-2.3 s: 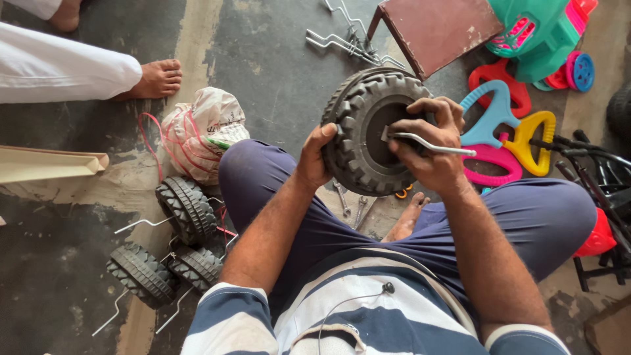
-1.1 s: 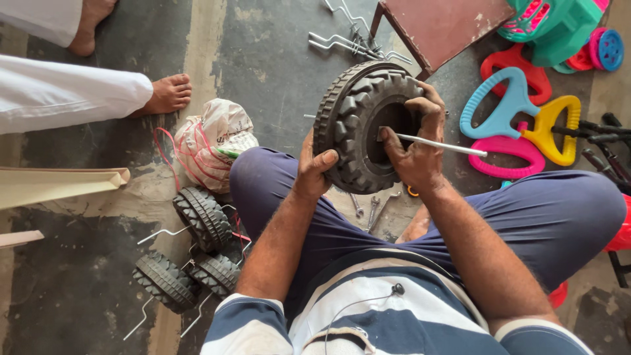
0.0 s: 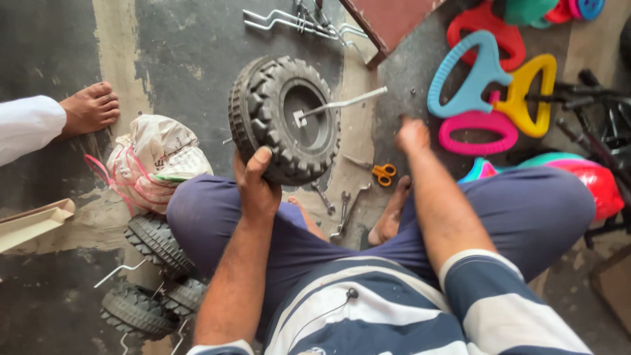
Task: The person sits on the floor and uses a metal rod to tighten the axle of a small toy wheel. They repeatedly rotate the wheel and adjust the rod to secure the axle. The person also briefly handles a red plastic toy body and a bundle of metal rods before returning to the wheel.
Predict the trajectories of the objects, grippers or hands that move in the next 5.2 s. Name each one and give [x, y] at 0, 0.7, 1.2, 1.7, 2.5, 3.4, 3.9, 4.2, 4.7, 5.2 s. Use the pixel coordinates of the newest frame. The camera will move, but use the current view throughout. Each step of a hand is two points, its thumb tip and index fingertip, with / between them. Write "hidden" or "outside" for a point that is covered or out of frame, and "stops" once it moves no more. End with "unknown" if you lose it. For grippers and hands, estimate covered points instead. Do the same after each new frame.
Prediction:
black toy wheel with bent metal axle: [286, 120] [295, 127] [330, 152] [332, 153] [327, 152] [170, 213] [137, 281] [159, 255] [151, 262] [143, 273]
silver open-ended wrench: [344, 208] [344, 208] [344, 208] [344, 208] [344, 208] hidden hidden [276, 158] outside [136, 330]
small metal nut: [403, 118] [424, 100] [389, 136] [353, 155] [349, 154] hidden hidden hidden hidden hidden
left hand: [261, 153]/[260, 127] [275, 159]/[274, 131] [290, 174]/[305, 138] [287, 173]/[312, 139] [277, 182]/[301, 141] [170, 277]/[124, 229] [137, 344]/[109, 269] [169, 303]/[112, 247] [149, 307]/[103, 236] [143, 318]/[97, 247]
right hand: [397, 131]/[402, 117] [428, 104]/[432, 91] [391, 145]/[398, 127] [360, 172]/[379, 134] [352, 166]/[385, 146] [334, 145]/[334, 143] [337, 167]/[339, 164] [309, 122]/[299, 120] [208, 213]/[180, 227] [223, 186]/[213, 184]

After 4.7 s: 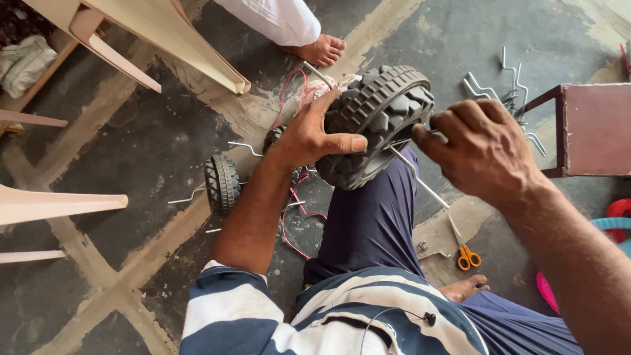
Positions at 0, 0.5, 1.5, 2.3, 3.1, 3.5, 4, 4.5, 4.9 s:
silver open-ended wrench: [426, 136] [422, 138] [446, 134] [411, 136] [410, 165] [425, 135] [423, 136] [419, 166] [424, 141]
left hand: [359, 144]/[353, 88] [354, 145]/[356, 88] [356, 133]/[355, 94] [372, 136]/[365, 86] [355, 133]/[362, 99] [370, 135]/[367, 102] [365, 138]/[369, 106] [351, 128]/[356, 90] [379, 130]/[376, 104]
right hand: [439, 138]/[415, 127] [431, 139]/[431, 132] [468, 151]/[461, 156] [429, 140]/[411, 135] [409, 168]/[405, 176] [440, 135]/[448, 130] [436, 134]/[462, 131] [419, 163]/[417, 173] [435, 139]/[451, 142]

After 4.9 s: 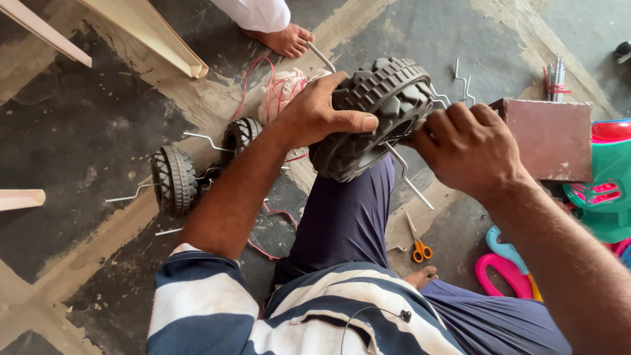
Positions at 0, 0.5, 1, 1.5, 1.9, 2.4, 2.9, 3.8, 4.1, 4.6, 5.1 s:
black toy wheel with bent metal axle: [372, 118] [373, 122] [369, 113] [376, 115] [377, 120] [375, 117] [381, 121] [376, 121] [382, 122] [382, 118] [386, 111]
silver open-ended wrench: [410, 136] [419, 129] [392, 148] [450, 131] [436, 128] [413, 160] [457, 132] [423, 159] [441, 164] [439, 135] [481, 89]
left hand: [368, 122]/[362, 97] [374, 135]/[355, 104] [348, 117]/[351, 79] [360, 118]/[362, 92] [360, 131]/[364, 96] [356, 126]/[364, 95] [369, 127]/[365, 98] [362, 126]/[366, 96] [373, 121]/[371, 94] [380, 118]/[369, 95] [371, 119]/[376, 95]
right hand: [416, 137]/[432, 140] [418, 131]/[442, 142] [383, 156]/[380, 171] [416, 136]/[437, 128] [405, 139]/[436, 137] [391, 158]/[386, 172] [413, 138]/[437, 130] [401, 153]/[416, 165] [415, 145]/[444, 139] [413, 126]/[443, 127] [404, 129]/[451, 117]

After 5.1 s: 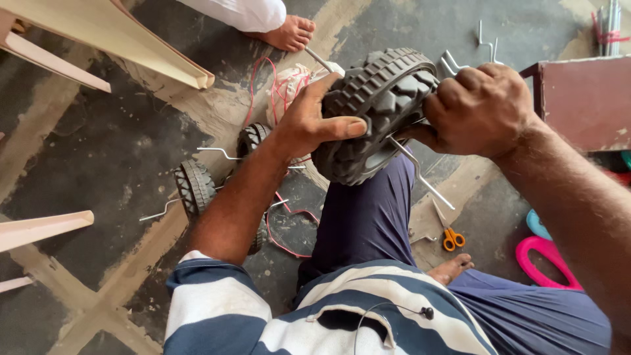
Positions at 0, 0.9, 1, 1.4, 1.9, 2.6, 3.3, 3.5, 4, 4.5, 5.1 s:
black toy wheel with bent metal axle: [375, 115] [366, 118] [361, 115] [324, 114] [304, 127] [337, 112] [360, 143] [358, 139] [363, 139] stops
silver open-ended wrench: [422, 122] [489, 132] [468, 158] [424, 230] [412, 230] stops
small metal nut: [537, 210] [537, 210] [537, 210] [513, 201] [497, 194] [453, 166] [341, 183] [343, 181] [349, 177] [344, 179] [356, 177]
left hand: [357, 129]/[363, 99] [337, 109]/[344, 87] [331, 111]/[341, 88] [280, 130]/[282, 91] [278, 129]/[275, 101] [300, 118]/[308, 93] [321, 149]/[337, 122] [318, 145]/[334, 117] [325, 147]/[338, 118] stops
right hand: [399, 128]/[447, 108] [477, 128]/[496, 138] [458, 156]/[472, 159] [406, 217]/[408, 216] [468, 208]/[477, 202] [435, 173]/[442, 160] [378, 167]/[390, 145] [378, 173]/[407, 135] [383, 163]/[405, 142] [372, 168]/[401, 140] [374, 175]/[401, 151]

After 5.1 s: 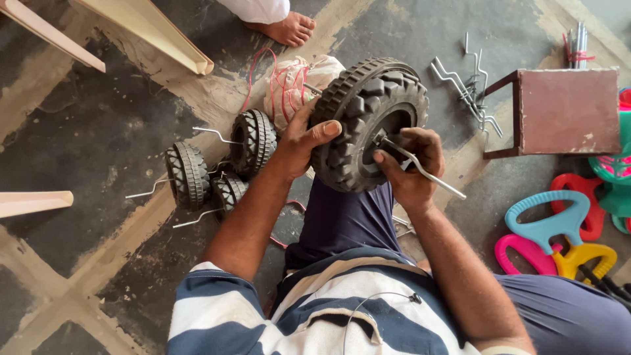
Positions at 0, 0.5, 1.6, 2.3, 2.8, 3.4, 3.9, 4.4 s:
black toy wheel with bent metal axle: [369, 124] [342, 122] [362, 128] [356, 126] [352, 122] [360, 127] [362, 128] [354, 134]
silver open-ended wrench: [401, 222] [401, 222] [401, 151] [381, 163] [381, 161] [392, 149] [391, 150] [376, 169]
left hand: [333, 126]/[344, 101] [322, 118]/[321, 78] [352, 131]/[354, 100] [337, 122]/[346, 94] [337, 127]/[345, 100] [354, 132]/[355, 104] [348, 144]/[353, 112] [330, 147]/[340, 110]
right hand: [376, 159]/[404, 137] [396, 186]/[402, 186] [427, 145]/[404, 131] [386, 149]/[386, 167] [385, 164]/[382, 170] [427, 141]/[418, 133] [394, 146]/[429, 132] [381, 161]/[382, 173]

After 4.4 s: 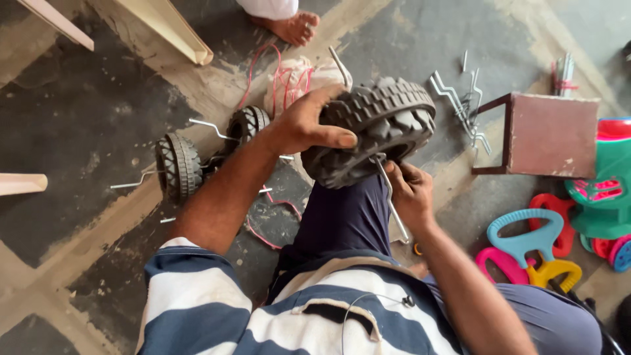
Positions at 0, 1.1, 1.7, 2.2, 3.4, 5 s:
black toy wheel with bent metal axle: [369, 131] [387, 137] [381, 133] [245, 90] hidden hidden
silver open-ended wrench: [390, 168] [419, 163] [419, 152] hidden [373, 240] hidden
left hand: [345, 141]/[355, 107] [384, 155]/[376, 119] [366, 134]/[374, 110] [256, 115]/[230, 69] [536, 119]/[550, 143] [474, 222]/[498, 184]
right hand: [387, 164]/[386, 176] [408, 163]/[450, 173] [396, 153]/[423, 147] unknown

